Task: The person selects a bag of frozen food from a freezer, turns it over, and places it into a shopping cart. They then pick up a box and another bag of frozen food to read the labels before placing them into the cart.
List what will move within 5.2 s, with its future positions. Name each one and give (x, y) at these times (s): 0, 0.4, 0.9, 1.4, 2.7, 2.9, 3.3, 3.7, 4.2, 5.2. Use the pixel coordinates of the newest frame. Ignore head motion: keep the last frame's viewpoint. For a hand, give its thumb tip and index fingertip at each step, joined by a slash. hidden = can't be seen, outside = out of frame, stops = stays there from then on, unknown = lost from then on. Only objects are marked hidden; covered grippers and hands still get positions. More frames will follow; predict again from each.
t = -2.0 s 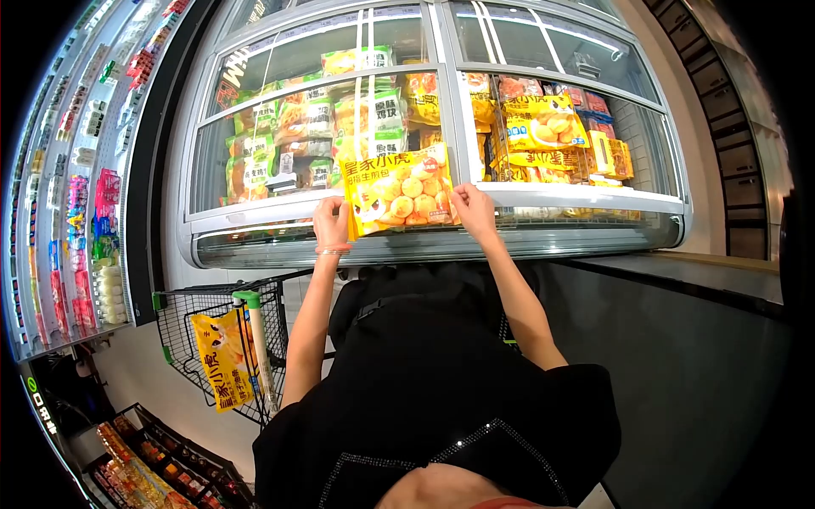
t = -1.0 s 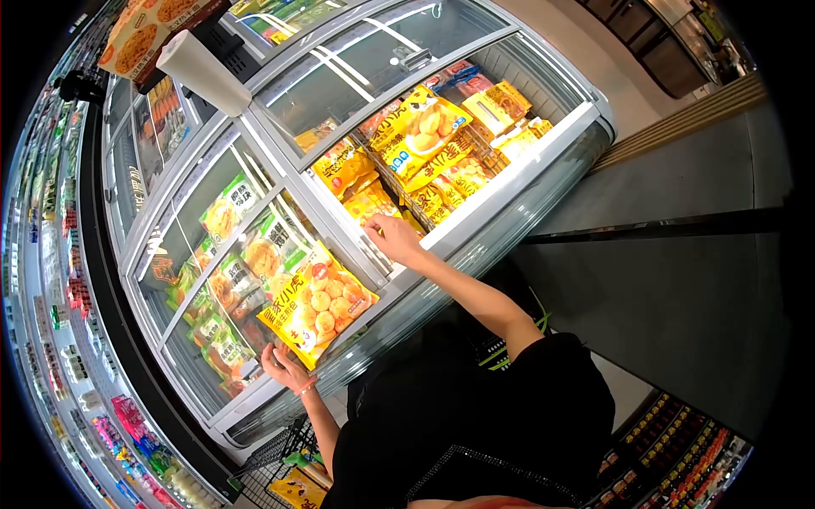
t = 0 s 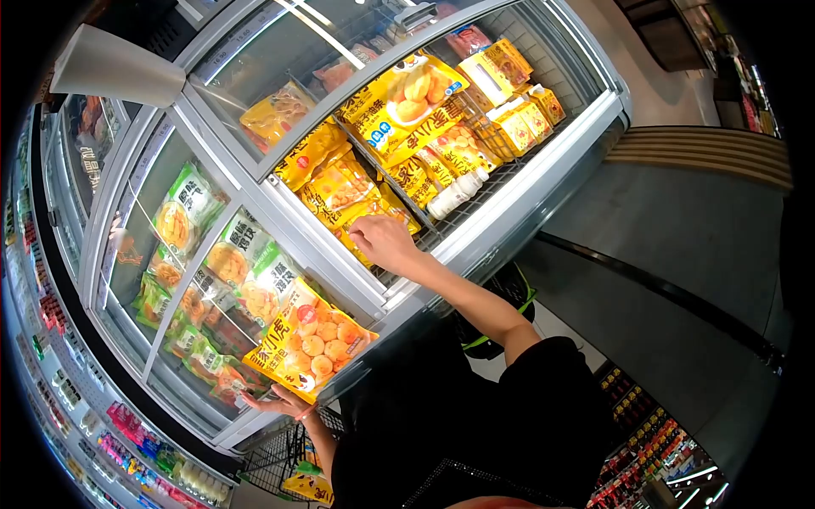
yellow box of egg tart shells: (486, 78) (486, 78) (486, 78) (486, 78) (486, 78) (486, 78) (481, 71) (482, 76) (480, 76) (468, 106)
right hand: (355, 235)/(360, 235) (387, 201)/(392, 196) (373, 143)/(378, 136) (391, 122)/(399, 117) (482, 96)/(499, 89) (486, 96)/(502, 82) (487, 92)/(501, 77) (479, 99)/(499, 85) (479, 96)/(499, 85) (491, 121)/(511, 106)

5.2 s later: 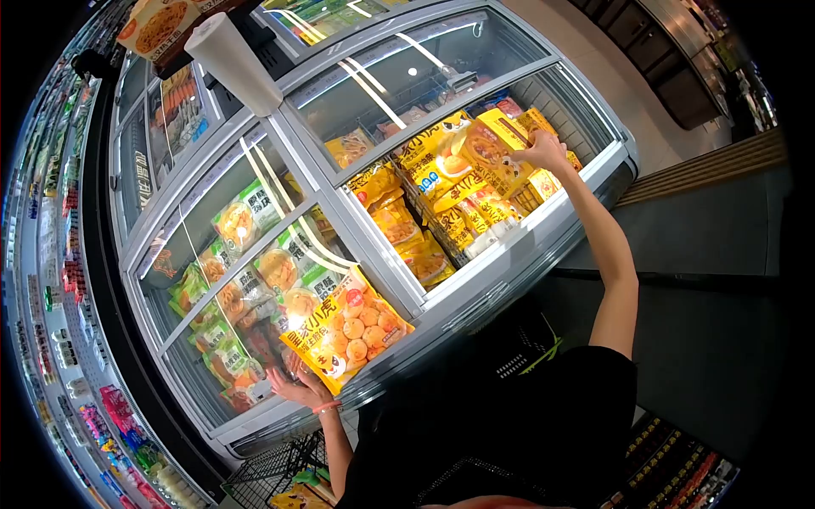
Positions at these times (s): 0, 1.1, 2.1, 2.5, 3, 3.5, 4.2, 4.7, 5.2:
yellow box of egg tart shells: (499, 150) (267, 279) (280, 266) (280, 266) (280, 266) (280, 266) (280, 266) (271, 275) (290, 311)
sliding glass freezer lid: (414, 92) (414, 92) (415, 87) (437, 70) (458, 82) (492, 144) (478, 171) stops
left hand: (300, 370)/(273, 369) (292, 378)/(271, 378) (308, 339)/(282, 330) (436, 125)/(430, 90) (474, 119)/(473, 88) (523, 195)/(523, 159) (413, 315)/(402, 285) (224, 300)/(220, 288) (230, 312)/(244, 297)
right hand: (515, 158)/(530, 148) (278, 286)/(258, 249) (462, 83)/(461, 81) (466, 83)/(463, 79) (477, 92)/(477, 89) (531, 158)/(535, 154) (533, 195)/(530, 187) (296, 251)/(300, 227) (311, 296)/(312, 287)

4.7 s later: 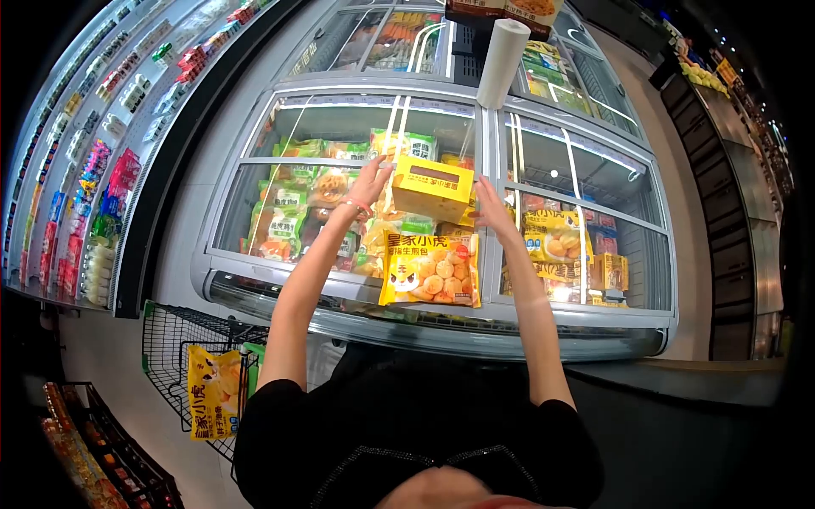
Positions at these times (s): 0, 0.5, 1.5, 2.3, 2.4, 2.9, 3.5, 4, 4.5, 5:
yellow box of egg tart shells: (432, 188) (421, 219) (408, 231) (248, 387) (238, 402) (241, 431) (254, 426) stops
left hand: (390, 169)/(385, 161) (389, 177)/(390, 184) (361, 234)/(348, 218) (204, 411)/(196, 382) (198, 422)/(190, 395) (211, 443)/(208, 429) (224, 435)/(226, 423) (220, 433)/(222, 422) stops
right hand: (478, 187)/(480, 181) (468, 217)/(462, 216) (447, 273)/(445, 256) (294, 414)/(294, 386) (281, 427)/(280, 401) (276, 451)/(275, 437) (286, 445)/(286, 432) (277, 436)/(282, 428) (274, 435)/(277, 424) (272, 436)/(275, 424)

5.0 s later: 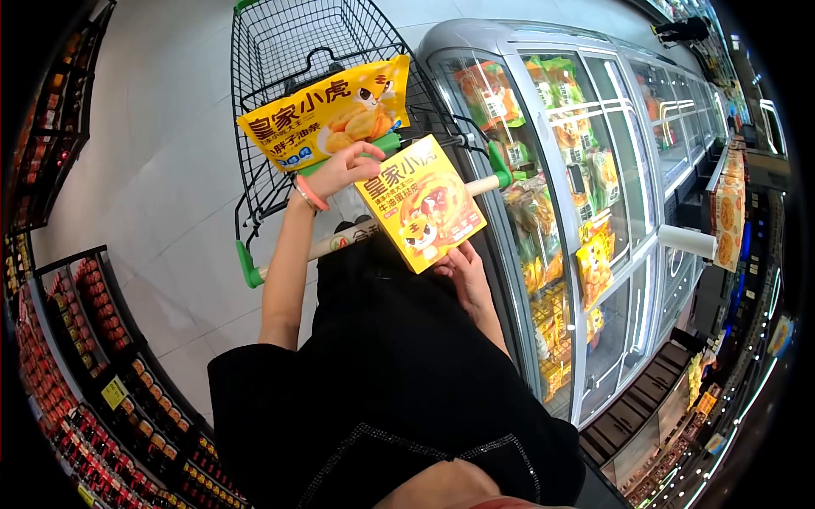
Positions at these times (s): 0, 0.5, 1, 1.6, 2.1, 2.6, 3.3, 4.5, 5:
yellow box of egg tart shells: (422, 204) (422, 204) (421, 202) (422, 202) (425, 204) (423, 203) (413, 170) (341, 133) (353, 130)
left hand: (378, 168)/(381, 160) (377, 175)/(378, 162) (378, 176)/(380, 162) (378, 176)/(382, 160) (376, 177)/(381, 159) (381, 179)/(385, 158) (376, 165)/(363, 117) (332, 151)/(325, 117) (345, 146)/(336, 110)
right hand: (447, 248)/(444, 235) (450, 248)/(444, 234) (451, 248)/(444, 233) (452, 248)/(445, 234) (452, 248)/(445, 233) (451, 249)/(443, 235) (444, 232)/(440, 207) (415, 220)/(415, 204) (417, 216)/(416, 203)

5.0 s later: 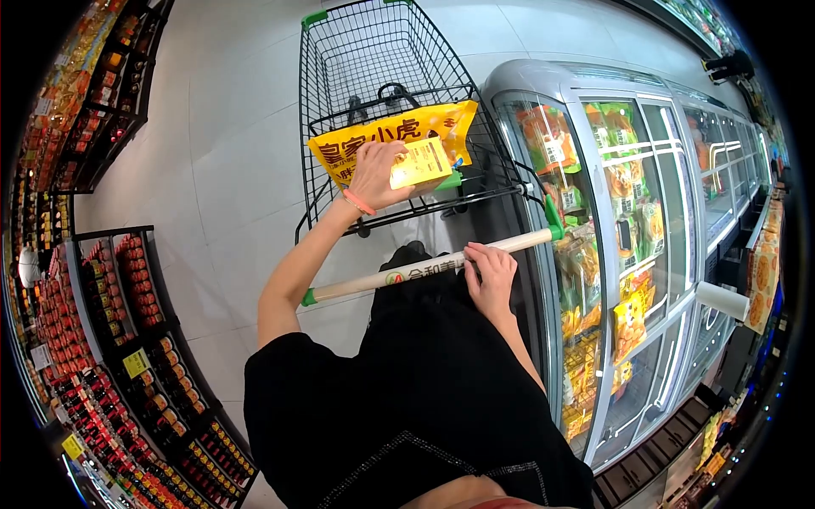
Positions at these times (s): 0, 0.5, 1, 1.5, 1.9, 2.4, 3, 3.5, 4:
yellow bag of pan-fried buns: (630, 322) (630, 322) (630, 322) (630, 322) (630, 322) (628, 320) (632, 322) (658, 333) (659, 336)
yellow box of egg tart shells: (418, 167) (398, 168) (386, 168) stops
left hand: (410, 186)/(404, 150) (392, 182)/(382, 142) (448, 216)/(452, 189) (521, 233)/(531, 222) (615, 285)/(620, 280) (629, 292)/(625, 287) (636, 300)/(633, 299) (654, 308)/(652, 309) (657, 314)/(655, 316)
right hand: (471, 263)/(472, 251) (470, 260)/(471, 249) (508, 264)/(510, 255) (580, 294)/(585, 288) (632, 356)/(635, 356) (630, 350)/(628, 350) (634, 347)/(631, 345) (659, 364)/(658, 364) (658, 369)/(658, 367)

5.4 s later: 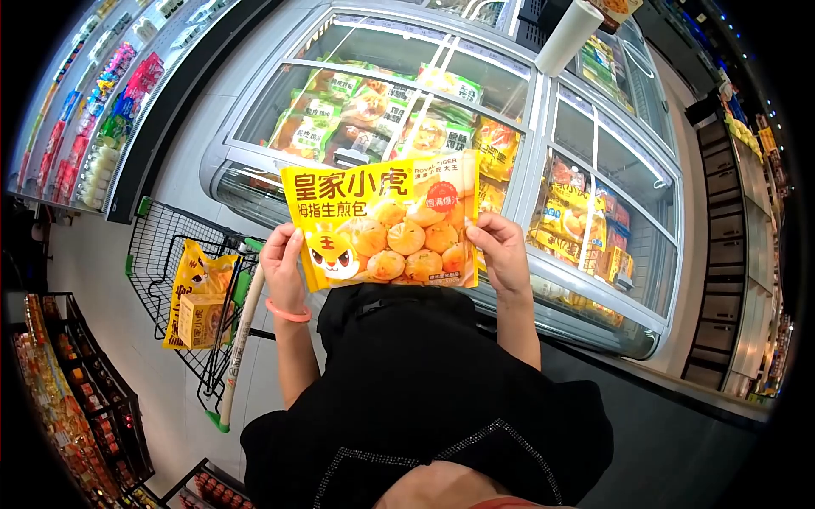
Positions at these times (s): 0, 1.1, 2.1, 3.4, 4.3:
yellow bag of pan-fried buns: (383, 223) (405, 216) (406, 214) (395, 216) (442, 196)
left hand: (298, 233)/(304, 234) (315, 223)/(322, 224) (319, 213)/(325, 215) (319, 219)/(327, 220) (382, 209)/(392, 205)
right hand: (470, 230)/(468, 229) (488, 215)/(485, 215) (481, 212)/(478, 214) (472, 214)/(469, 215) (467, 186)/(465, 187)

